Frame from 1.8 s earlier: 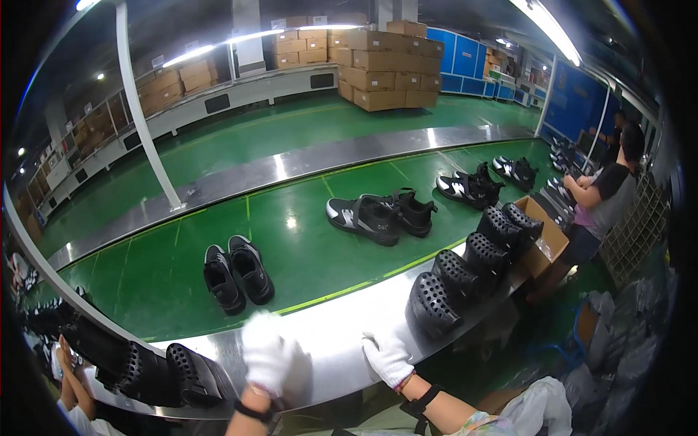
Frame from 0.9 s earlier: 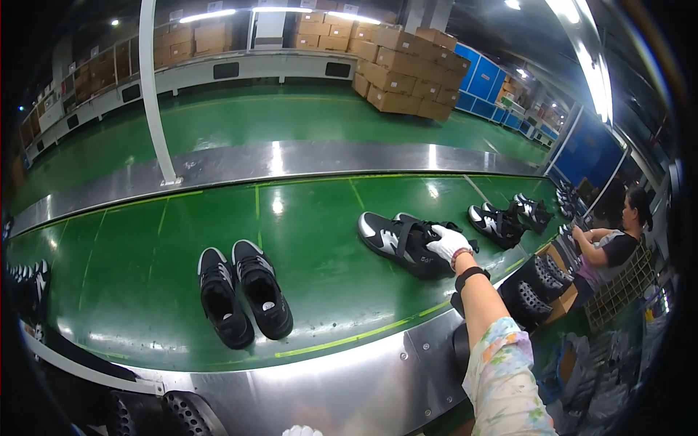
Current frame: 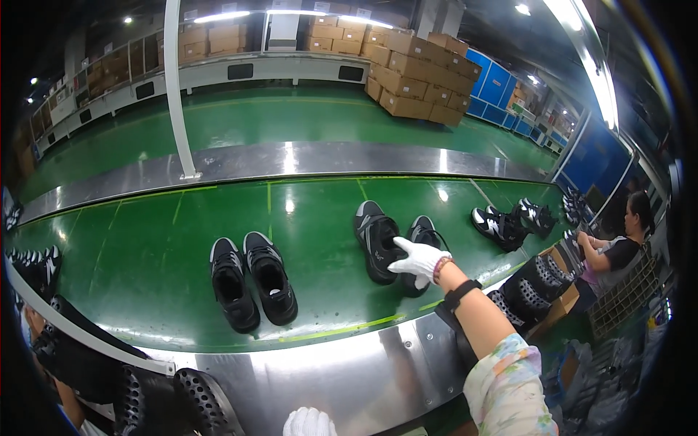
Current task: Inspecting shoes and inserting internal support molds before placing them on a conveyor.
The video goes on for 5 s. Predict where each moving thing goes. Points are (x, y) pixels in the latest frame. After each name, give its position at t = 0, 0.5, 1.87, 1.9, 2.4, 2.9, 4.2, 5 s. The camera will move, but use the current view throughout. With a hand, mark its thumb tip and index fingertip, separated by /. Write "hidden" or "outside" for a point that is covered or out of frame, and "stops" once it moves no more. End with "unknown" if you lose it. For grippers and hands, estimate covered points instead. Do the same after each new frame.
black and grey sneaker: (377, 241) (351, 339) (316, 364) stops
black and grey sneaker: (423, 251) (402, 326) (389, 377) (389, 377) (397, 381) (401, 384) (428, 382) (402, 380)
black perforated shoe mold: (483, 336) (483, 336) (483, 336) (483, 336) (483, 336) (484, 338) (424, 399) (439, 408)
left hand: (330, 422)/(327, 419) (332, 411)/(318, 396) (388, 367)/(380, 354) (389, 367)/(381, 353) (396, 376)/(385, 360) (399, 391)/(387, 368) (437, 401)/(401, 367) (399, 371)/(389, 361)
right hand: (391, 267)/(399, 242) (381, 361)/(393, 353) (402, 361)/(389, 349) (400, 362)/(388, 350) (507, 360)/(507, 347) (504, 357)/(495, 349) outside/(443, 391) (456, 422)/(454, 399)

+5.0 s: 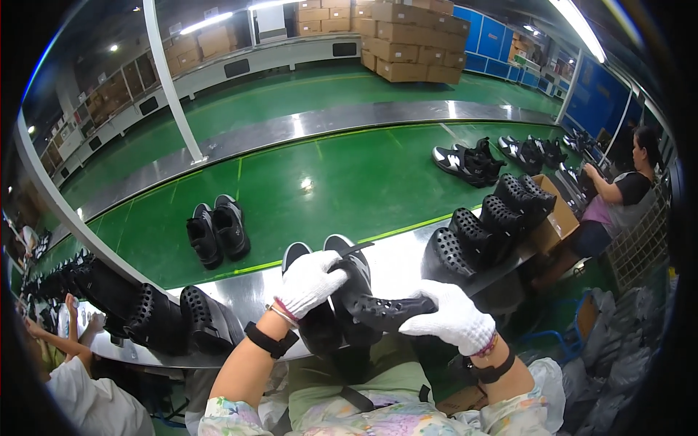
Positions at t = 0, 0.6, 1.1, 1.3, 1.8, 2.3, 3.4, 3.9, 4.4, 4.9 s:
black and grey sneaker: (310, 305) (310, 305) (310, 305) (310, 305) (310, 305) (310, 305) (310, 305) (310, 305) (283, 298) (293, 298)
black and grey sneaker: (351, 281) (347, 279) (344, 296) (342, 303) (341, 301) (323, 281) (317, 269) stops
black perforated shoe mold: (387, 312) (365, 297) hidden hidden hidden hidden hidden hidden hidden hidden
black perforated shoe mold: (202, 316) (202, 316) (202, 316) (202, 316) (202, 316) (202, 316) (198, 311) (197, 329) (323, 285) (350, 320)
left hand: (347, 273)/(343, 266) (352, 280)/(347, 274) (335, 297)/(333, 289) (322, 305)/(322, 294) (317, 308)/(318, 294) (332, 312)/(322, 296) (212, 349)/(188, 328) (185, 342)/(187, 329) (283, 326)/(276, 313) (295, 314)/(288, 294)
right hand: (404, 328)/(404, 305) (356, 297)/(369, 273) (353, 309)/(364, 297) (374, 278)/(365, 282) (355, 300)/(354, 300) (360, 287)/(353, 264) (210, 339)/(207, 320) (230, 366)/(226, 329) (332, 320)/(334, 278) (363, 340)/(364, 310)

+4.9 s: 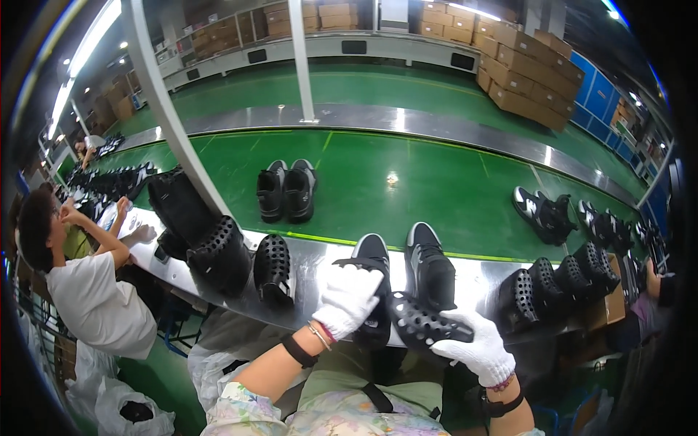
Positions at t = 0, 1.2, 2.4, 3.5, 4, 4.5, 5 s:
black and grey sneaker: (372, 283) (372, 285) (349, 179) stops
black and grey sneaker: (430, 267) (430, 267) (425, 273) (376, 173) stops
black sneaker with white pattern: (538, 216) (538, 216) (538, 216) (538, 216) (520, 219) (492, 209) (395, 264)
black sneaker with white pattern: (556, 211) (556, 211) (556, 211) (556, 211) (541, 212) (511, 231) (444, 269)
left hand: (372, 299)/(375, 278) (378, 302)/(380, 281) (342, 326)/(329, 303) (351, 319)/(348, 305) (350, 317)/(347, 302) (263, 227)/(266, 214) (366, 291)/(360, 275)
right hand: (435, 347)/(443, 319) (405, 285)/(403, 275) (444, 303)/(451, 283) (423, 177)/(429, 177) (546, 221)/(544, 210) (499, 207)/(503, 211) (422, 266)/(425, 267)

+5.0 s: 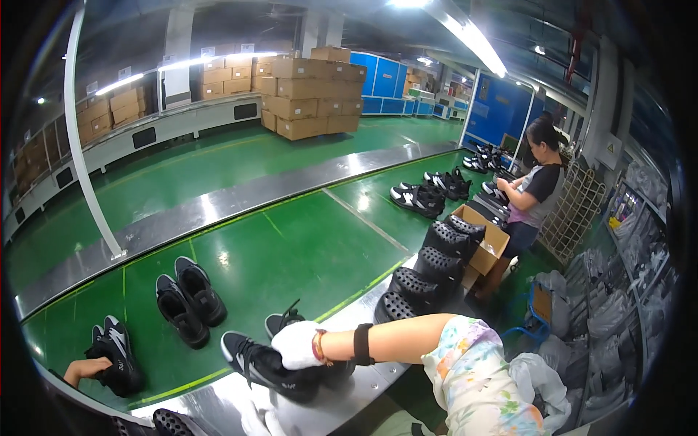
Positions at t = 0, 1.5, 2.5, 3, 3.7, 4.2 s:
black sneaker with white pattern: (267, 367) (265, 381) (257, 379) stops
black sneaker with white pattern: (311, 347) (311, 368) (303, 366) (309, 375) (312, 380) (314, 383)
black perforated shoe mold: (412, 286) (412, 285) (324, 404) (309, 365) hidden hidden
left hand: (263, 409)/(248, 397) (330, 406)/(319, 393) (306, 390)/(282, 377) (293, 354)/(284, 333) (289, 362)/(290, 352) (286, 366)/(292, 366)
right hand: (290, 358)/(294, 354) (432, 288)/(424, 283) (342, 424)/(337, 395) (309, 372)/(311, 358) (325, 378)/(315, 352) (322, 381)/(313, 383)

